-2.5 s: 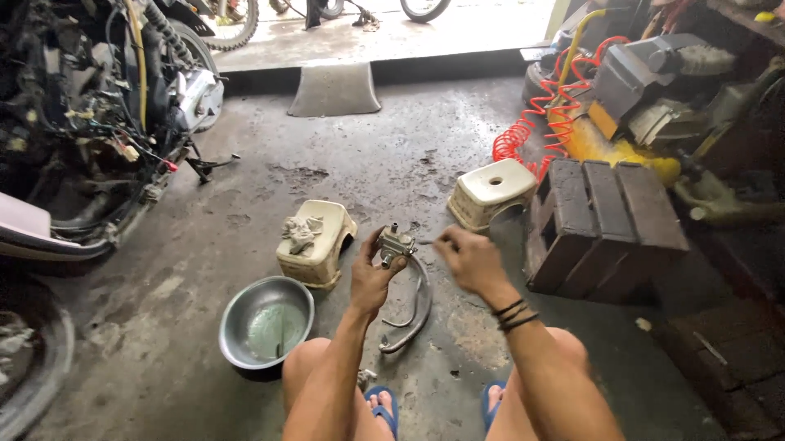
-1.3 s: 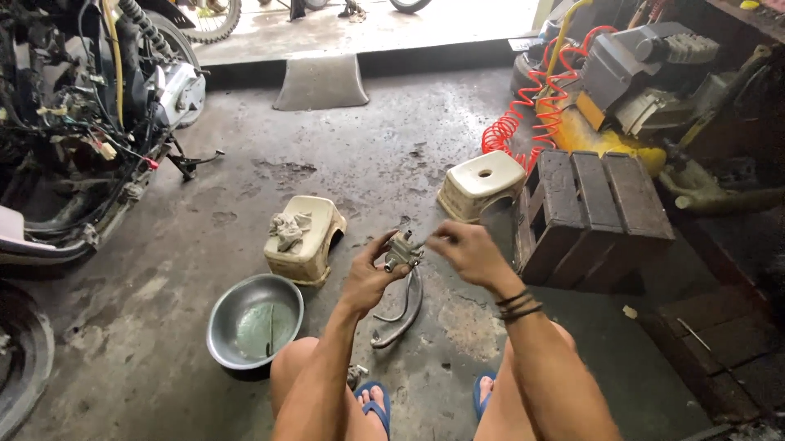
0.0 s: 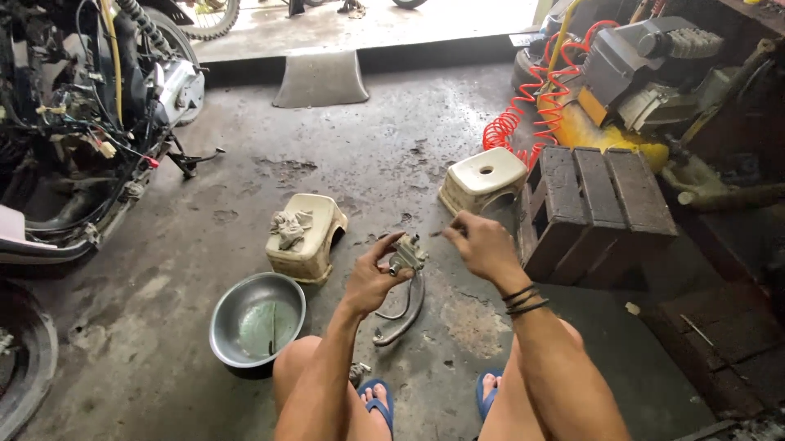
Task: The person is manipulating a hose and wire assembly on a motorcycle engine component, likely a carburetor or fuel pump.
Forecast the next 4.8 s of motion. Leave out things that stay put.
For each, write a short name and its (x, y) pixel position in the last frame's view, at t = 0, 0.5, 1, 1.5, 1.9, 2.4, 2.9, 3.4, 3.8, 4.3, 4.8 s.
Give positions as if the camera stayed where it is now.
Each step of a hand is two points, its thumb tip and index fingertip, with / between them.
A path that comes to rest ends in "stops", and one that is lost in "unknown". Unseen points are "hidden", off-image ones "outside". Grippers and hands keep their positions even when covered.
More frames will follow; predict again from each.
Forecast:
small metal carburetor: (408, 254) (398, 247) (401, 245) (391, 241) (376, 237) (383, 241) (386, 243) (394, 245) (402, 248) (396, 245) (393, 251)
small thin cleaning tool: (440, 233) (425, 235) (432, 237) (425, 251) (411, 240) (411, 242) (427, 224) (413, 235) (419, 231) (431, 230) (411, 241)
left hand: (417, 273)/(401, 230) (393, 268)/(390, 230) (391, 264)/(395, 233) (383, 254)/(382, 227) (383, 248)/(363, 222) (386, 252)/(368, 224) (398, 254)/(371, 225) (406, 259)/(378, 226) (411, 261)/(391, 234) (396, 254)/(385, 231) (379, 243)/(383, 235)
right hand: (447, 230)/(452, 230) (423, 239)/(424, 231) (432, 239)/(433, 236) (431, 255)/(430, 251) (417, 241)/(418, 243) (414, 248)/(419, 246) (431, 225)/(433, 221) (412, 233)/(417, 234) (420, 230)/(425, 230) (433, 227)/(438, 230) (407, 236)/(408, 240)

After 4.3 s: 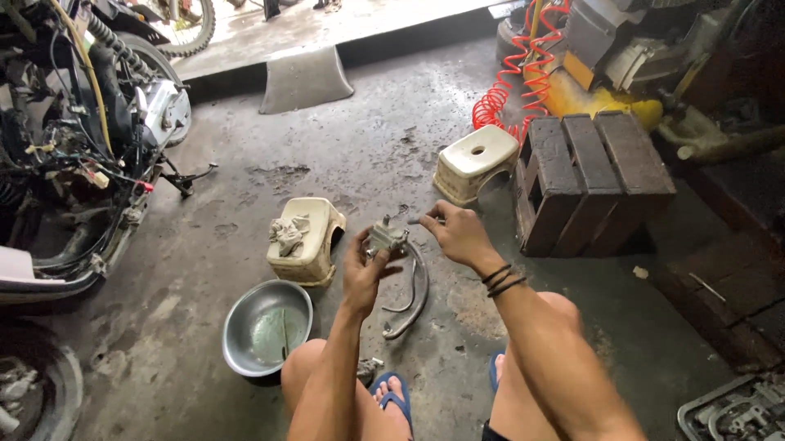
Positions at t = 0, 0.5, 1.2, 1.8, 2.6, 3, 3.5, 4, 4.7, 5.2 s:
small metal carburetor: (386, 240) (386, 246) (379, 248) (364, 251) (367, 257) (378, 257) (373, 263) (393, 262) (394, 257) (398, 250)
small thin cleaning tool: (420, 220) (399, 235) (394, 233) (397, 236) (410, 223) (396, 239) (412, 221) (387, 220) (392, 223) (401, 211)
left hand: (387, 249)/(374, 227) (370, 240)/(374, 232) (362, 237)/(366, 238) (348, 240)/(371, 240) (353, 242)/(378, 248) (365, 240)/(391, 248) (357, 237)/(378, 251) (360, 238)/(388, 228) (417, 273)/(388, 235) (387, 244)/(392, 234)
right hand: (421, 218)/(427, 220) (394, 230)/(397, 234) (390, 237)/(396, 235) (395, 234)/(402, 235) (412, 223)/(420, 222) (395, 243)/(399, 241) (410, 222)/(418, 220) (393, 223)/(393, 221) (396, 226)/(399, 224) (405, 211)/(409, 216)

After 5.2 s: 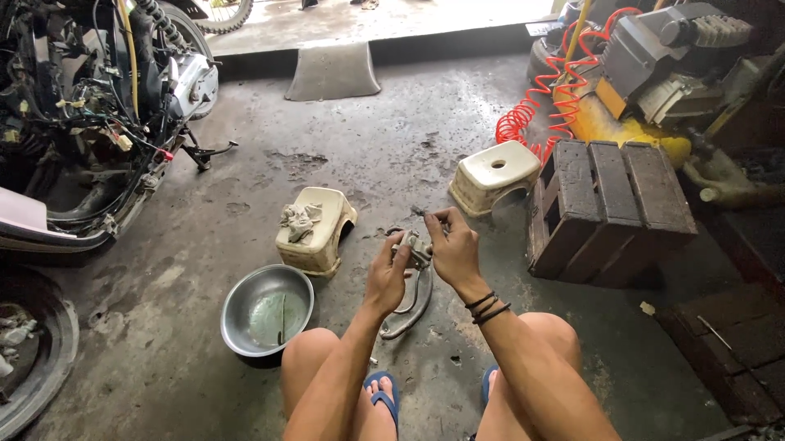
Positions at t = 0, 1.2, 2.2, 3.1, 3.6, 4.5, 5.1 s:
small metal carburetor: (415, 251) (377, 251) (385, 254) (385, 257) (383, 259) (378, 262) (384, 267)
small thin cleaning tool: (423, 213) (393, 248) (402, 247) (401, 250) (396, 259) (404, 255) (403, 251)
left hand: (405, 244)/(410, 234) (357, 236)/(371, 252) (371, 234)/(380, 249) (377, 237)/(393, 251) (378, 236)/(384, 252) (374, 237)/(378, 253) (385, 240)/(383, 256)
right hand: (428, 213)/(430, 220) (394, 249)/(402, 249) (403, 249)/(413, 248) (399, 251)/(410, 253) (394, 264)/(400, 257) (407, 255)/(413, 251) (408, 250)/(420, 247)

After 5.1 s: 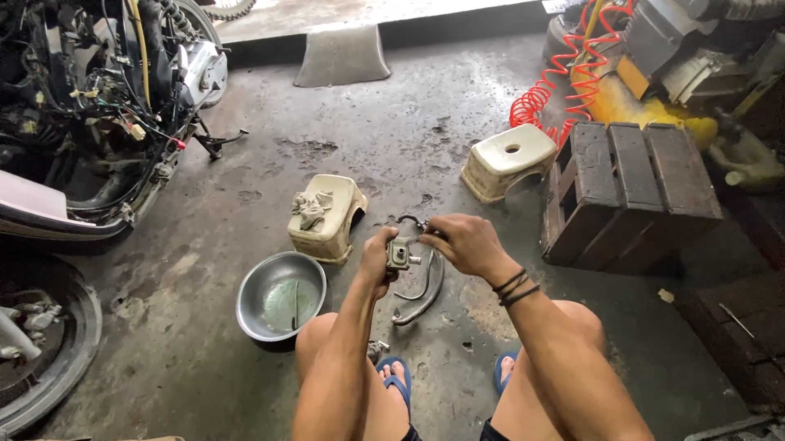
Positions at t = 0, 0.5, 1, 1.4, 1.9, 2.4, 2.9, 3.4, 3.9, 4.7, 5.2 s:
small metal carburetor: (397, 255) (399, 252) (392, 249) (389, 241) (403, 244) (390, 240) (392, 239) (393, 233) (396, 234) stops
small thin cleaning tool: (416, 239) (426, 235) (410, 251) (407, 253) (412, 238) (429, 224) (408, 240) (406, 238) (413, 229) stops
left hand: (397, 228)/(396, 244) (395, 226)/(395, 241) (380, 224)/(383, 236) (369, 224)/(379, 235) (392, 220)/(395, 226) (365, 224)/(373, 230) (373, 224)/(377, 227) (372, 224)/(373, 227) (375, 225)/(373, 236) (382, 222)/(376, 233) (382, 217)/(376, 228)
right hand: (421, 238)/(433, 235) (429, 235)/(435, 233) (413, 257)/(419, 255) (410, 258)/(414, 256) (415, 239)/(418, 236) (432, 225)/(437, 224) (410, 242)/(415, 240) (408, 241)/(413, 237) (416, 233)/(423, 232) stops

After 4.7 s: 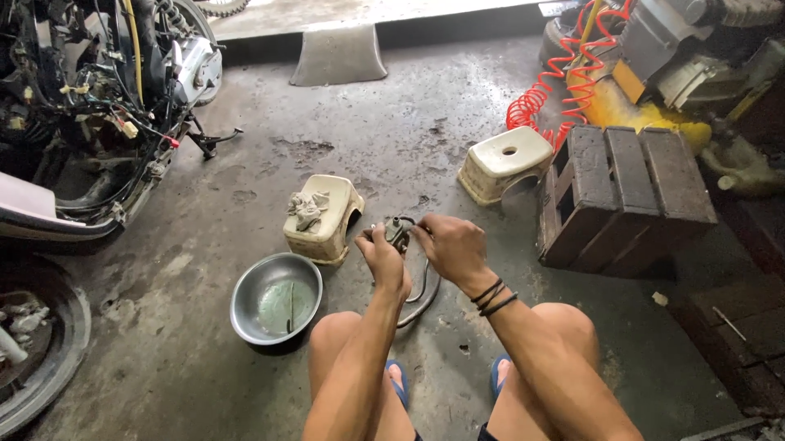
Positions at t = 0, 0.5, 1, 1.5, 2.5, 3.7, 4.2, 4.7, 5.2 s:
small thin cleaning tool: (412, 227) (412, 226) (409, 238) (405, 248) (422, 225) (420, 227) (424, 226) (420, 227) (432, 220)
left hand: (379, 224)/(373, 234) (379, 218)/(372, 230) (377, 217)/(372, 226) (384, 219)/(379, 228) (389, 218)/(380, 225) (389, 218)/(384, 228) (391, 219)/(389, 230) (393, 216)/(391, 226) (373, 216)/(383, 226)
right hand: (412, 229)/(421, 230) (412, 233)/(423, 233) (411, 243)/(415, 244) (405, 252)/(409, 250) (427, 226)/(435, 225) (421, 234)/(426, 234) (428, 227)/(435, 227) (420, 234)/(426, 233) (428, 219)/(437, 219)

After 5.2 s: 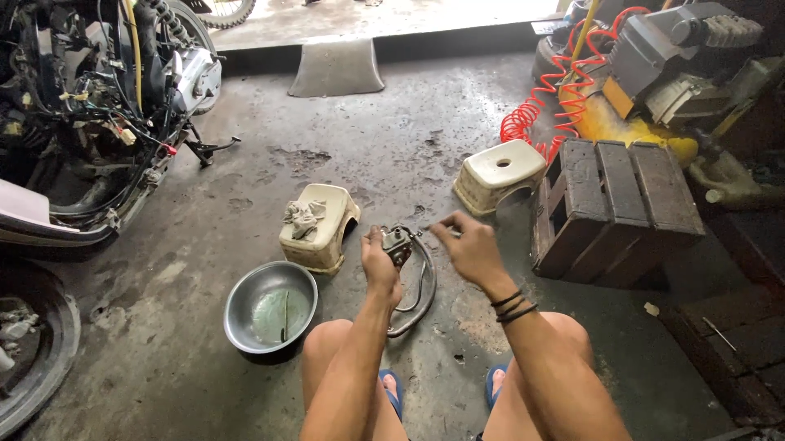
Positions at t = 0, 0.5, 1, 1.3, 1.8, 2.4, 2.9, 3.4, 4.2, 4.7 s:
small thin cleaning tool: (429, 228) (442, 216) (442, 221) (439, 227) (427, 246) (419, 249) (417, 253) (414, 260) (422, 242) (417, 250)
left hand: (372, 224)/(381, 234) (381, 228)/(389, 236) (391, 230)/(389, 233) (375, 227)/(381, 219) (378, 227)/(394, 235) (379, 233)/(397, 244) (377, 231)/(394, 241) (384, 232)/(399, 245) stops
right hand: (425, 227)/(434, 228) (448, 217)/(448, 215) (448, 223)/(446, 221) (447, 228)/(445, 225) (424, 246)/(429, 242) (415, 252)/(422, 250) (411, 257)/(416, 251) (409, 264)/(410, 256) (418, 247)/(424, 243) (413, 255)/(419, 250)

